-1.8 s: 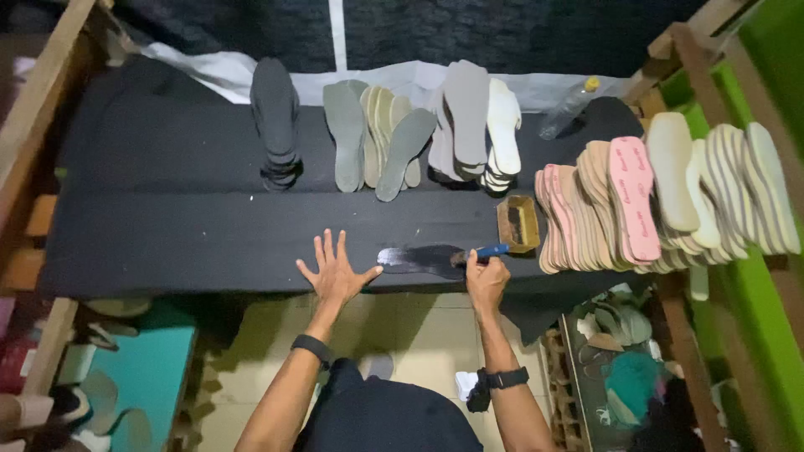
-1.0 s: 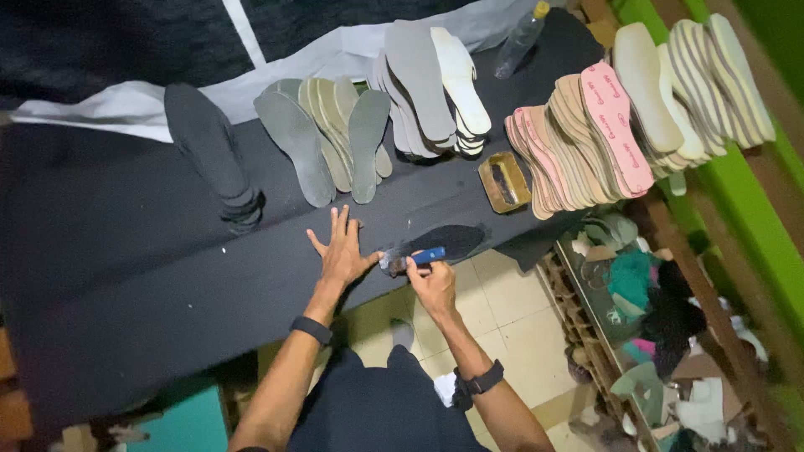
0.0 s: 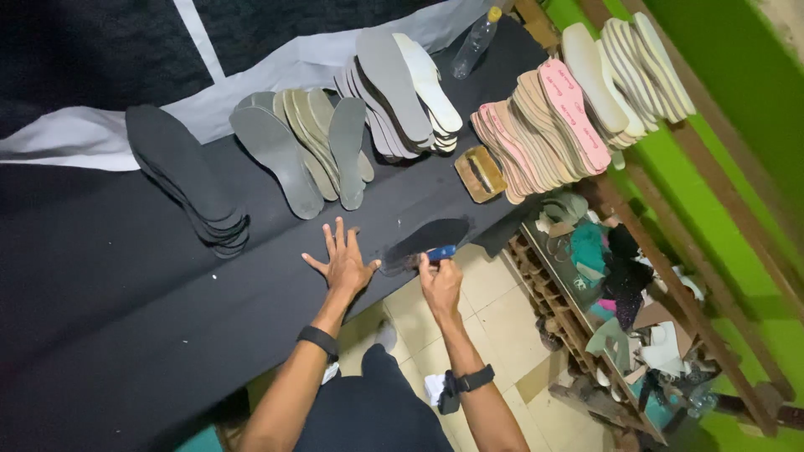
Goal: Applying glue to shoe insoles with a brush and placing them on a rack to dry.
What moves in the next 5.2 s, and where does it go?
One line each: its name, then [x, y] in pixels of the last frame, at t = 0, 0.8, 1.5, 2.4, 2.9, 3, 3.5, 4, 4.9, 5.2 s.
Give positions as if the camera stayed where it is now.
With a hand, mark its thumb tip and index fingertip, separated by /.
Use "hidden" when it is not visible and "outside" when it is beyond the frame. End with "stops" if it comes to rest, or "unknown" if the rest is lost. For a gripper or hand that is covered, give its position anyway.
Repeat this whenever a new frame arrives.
blue-handled glue brush: [432, 256] [416, 263] [426, 251] [475, 234] [453, 225] [475, 218] [473, 233] [536, 190] [509, 194] [509, 194]
black insole: [426, 242] [426, 242] [426, 242] [426, 242] [426, 242] [426, 242] [426, 242] [426, 242] [443, 254] [465, 270]
left hand: [379, 266]/[356, 233] [380, 269]/[357, 234] [380, 267]/[358, 234] [385, 266]/[363, 234] [387, 268]/[364, 234] [387, 267]/[364, 232] [386, 262]/[367, 228] [393, 260]/[372, 236] [434, 284]/[418, 252] [453, 302]/[439, 269]
right hand: [423, 256]/[429, 256] [409, 264]/[413, 262] [417, 253]/[424, 253] [468, 233]/[472, 237] [452, 226]/[458, 227] [474, 218]/[479, 222] [474, 234]/[478, 236] [545, 187]/[550, 186] [523, 227]/[536, 217] [486, 293]/[480, 298]

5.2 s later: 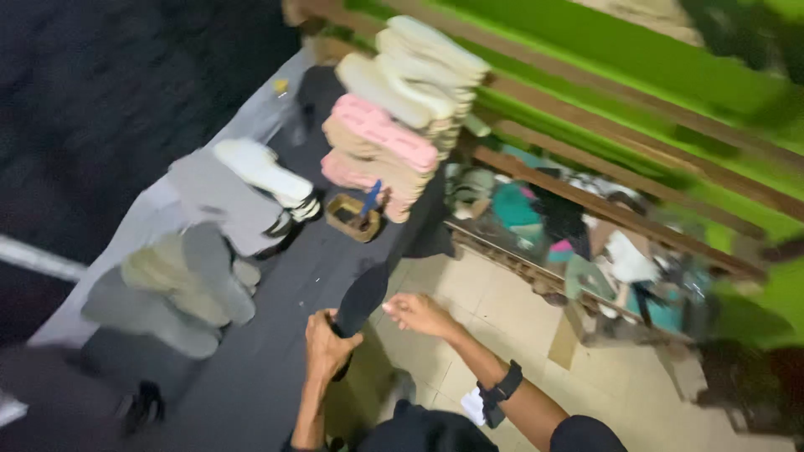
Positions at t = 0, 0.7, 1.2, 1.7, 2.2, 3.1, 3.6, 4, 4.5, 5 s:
black insole: [361, 300] [473, 314] [576, 209] [636, 75] [642, 30] [629, 54] [626, 54] [626, 54] [626, 54] hidden
left hand: [360, 336]/[334, 314] [461, 334]/[465, 299] [593, 223]/[594, 193] [650, 79]/[650, 45] [662, 12]/outside [661, 28]/[651, 11] [669, 27]/[660, 9] [609, 94]/[607, 79] [561, 182]/[557, 167] [461, 352]/[453, 346]
right hand: [387, 309]/[391, 314] [509, 315]/[507, 310] [620, 240]/[619, 219] [656, 135]/[682, 101] [654, 73]/[688, 42] [660, 80]/[682, 60] [662, 83]/[684, 64] [651, 127]/[654, 121] [593, 171]/[591, 168] [476, 270]/[472, 268]

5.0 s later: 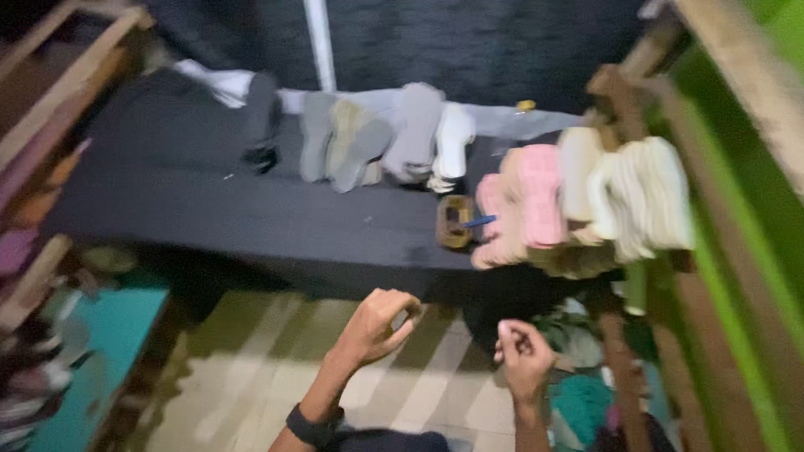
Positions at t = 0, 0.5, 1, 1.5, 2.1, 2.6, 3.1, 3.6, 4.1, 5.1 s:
blue-handled glue brush: [472, 223] [472, 223] [472, 223] [472, 223] [472, 223] [472, 223] [472, 223] [472, 223] [472, 223] [494, 232]
black insole: [261, 110] [261, 110] [261, 110] [261, 110] [266, 100] [262, 99] [298, 145] [394, 226] [397, 244] [390, 251]
left hand: [412, 321]/[413, 310] [150, 322]/[153, 314] [143, 190]/[145, 188] [210, 108]/[216, 101] [244, 123]/[243, 107] [245, 115]/[244, 110] [248, 129]/[265, 118] [366, 218]/[378, 193] [373, 233]/[381, 216] [370, 239]/[379, 221]
right hand: [502, 333]/[503, 330] [281, 270]/[283, 268] [244, 166]/[248, 169] [250, 97]/[255, 97] [238, 113]/[262, 102] [223, 101]/[251, 99] [297, 127]/[325, 120] [423, 216]/[426, 205] [427, 246]/[431, 227] [482, 223]/[498, 226]

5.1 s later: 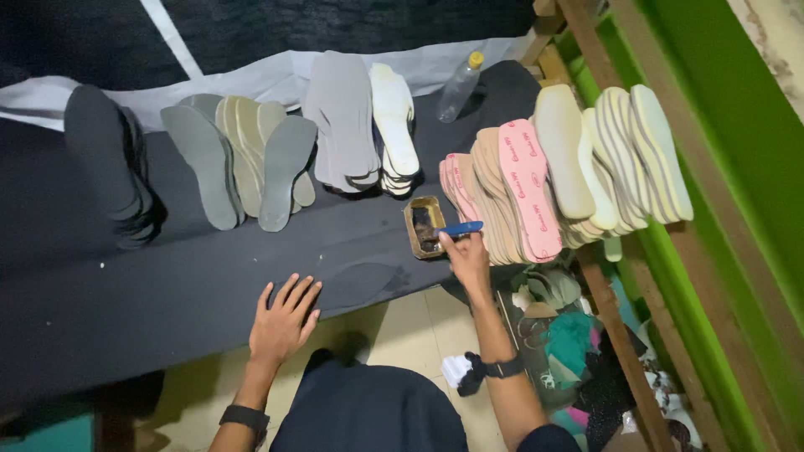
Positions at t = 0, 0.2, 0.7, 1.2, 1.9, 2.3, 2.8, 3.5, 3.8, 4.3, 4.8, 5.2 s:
blue-handled glue brush: [454, 231] [442, 223] [440, 215] [442, 218] [434, 223] [368, 265] [389, 250] [394, 244] [352, 260] [357, 259] [412, 248] [418, 250]
left hand: [316, 312]/[318, 282] [316, 312]/[316, 282] [315, 311]/[314, 283] [315, 310]/[315, 281] [293, 305]/[286, 278] [293, 306]/[281, 282] [297, 308]/[283, 286] stops
right hand: [443, 238]/[460, 232] [439, 222]/[444, 217] [432, 216]/[445, 215] [435, 218]/[445, 217] [430, 220]/[435, 215] [358, 267]/[361, 262] [376, 253]/[382, 247] [382, 246]/[388, 240] [343, 263]/[347, 258] [351, 257]/[354, 254] [403, 247]/[408, 246] [411, 249]/[415, 247]

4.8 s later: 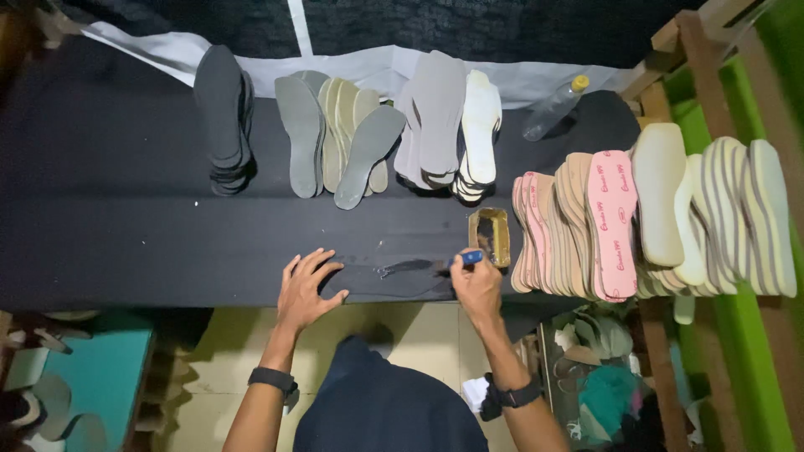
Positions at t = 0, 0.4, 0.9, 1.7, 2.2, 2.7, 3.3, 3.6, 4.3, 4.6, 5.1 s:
blue-handled glue brush: [462, 261] [468, 265] [445, 269] [472, 267] [447, 269] [420, 273] [427, 275] [448, 275] [414, 283] [459, 280] [424, 285]
right hand: [458, 257]/[464, 257] [466, 261]/[469, 260] [443, 265]/[448, 261] [464, 264]/[469, 265] [448, 265]/[455, 262] [420, 270]/[425, 269] [428, 272]/[433, 270] [448, 271]/[453, 270] [419, 278]/[424, 277] [459, 276]/[463, 276] [426, 282]/[428, 281]

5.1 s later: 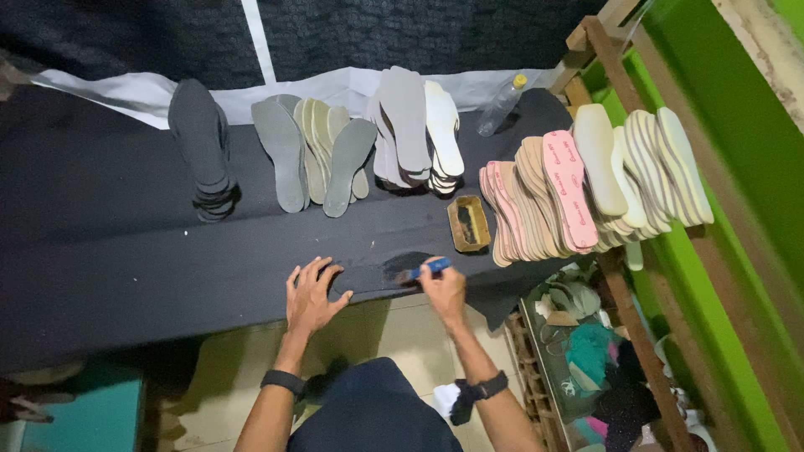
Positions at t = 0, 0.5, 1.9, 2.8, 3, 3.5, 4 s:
blue-handled glue brush: [423, 270] [413, 273] [437, 272] [425, 273] [417, 276] [424, 277] [441, 270]
right hand: [424, 267]/[426, 266] [417, 269]/[419, 268] [438, 268]/[442, 268] [427, 269]/[431, 267] [418, 273]/[421, 271] [429, 273]/[432, 272] [443, 265]/[447, 264]

